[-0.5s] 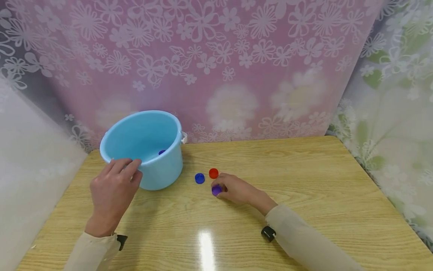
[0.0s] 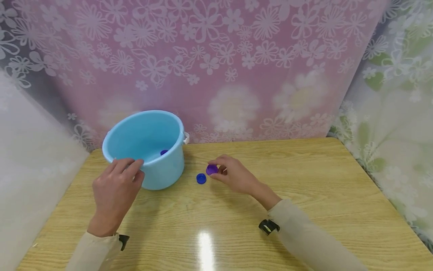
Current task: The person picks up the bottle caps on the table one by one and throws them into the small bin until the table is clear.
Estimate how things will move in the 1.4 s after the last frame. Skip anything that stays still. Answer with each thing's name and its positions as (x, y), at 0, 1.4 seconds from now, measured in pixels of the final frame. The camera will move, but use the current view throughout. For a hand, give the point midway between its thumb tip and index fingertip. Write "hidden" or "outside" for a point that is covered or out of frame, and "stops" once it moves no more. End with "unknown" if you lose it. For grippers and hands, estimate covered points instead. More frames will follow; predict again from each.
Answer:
purple bottle cap: (212, 170) (160, 144)
right hand: (214, 170) (163, 145)

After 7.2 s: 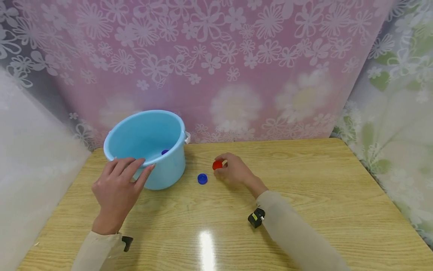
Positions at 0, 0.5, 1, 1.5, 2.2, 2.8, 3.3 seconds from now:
red bottle cap: (217, 166) (211, 143) (187, 131) (163, 142) (162, 145) stops
right hand: (220, 166) (214, 144) (189, 132) (166, 143) (164, 146) stops

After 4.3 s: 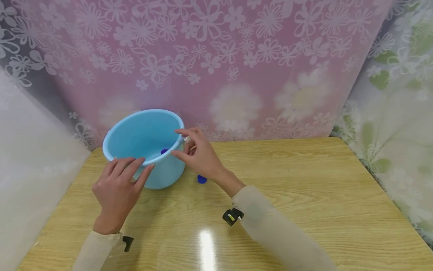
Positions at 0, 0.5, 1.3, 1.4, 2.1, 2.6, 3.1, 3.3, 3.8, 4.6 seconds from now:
blue bottle cap: (202, 178) (202, 178) (202, 178) (203, 181) (202, 178) (203, 179) (206, 166) (206, 157) (204, 143) (166, 144)
right hand: (178, 143) (198, 145) (205, 179) (205, 180) (205, 179) (205, 179) (208, 165) (209, 155) (207, 142) (170, 143)

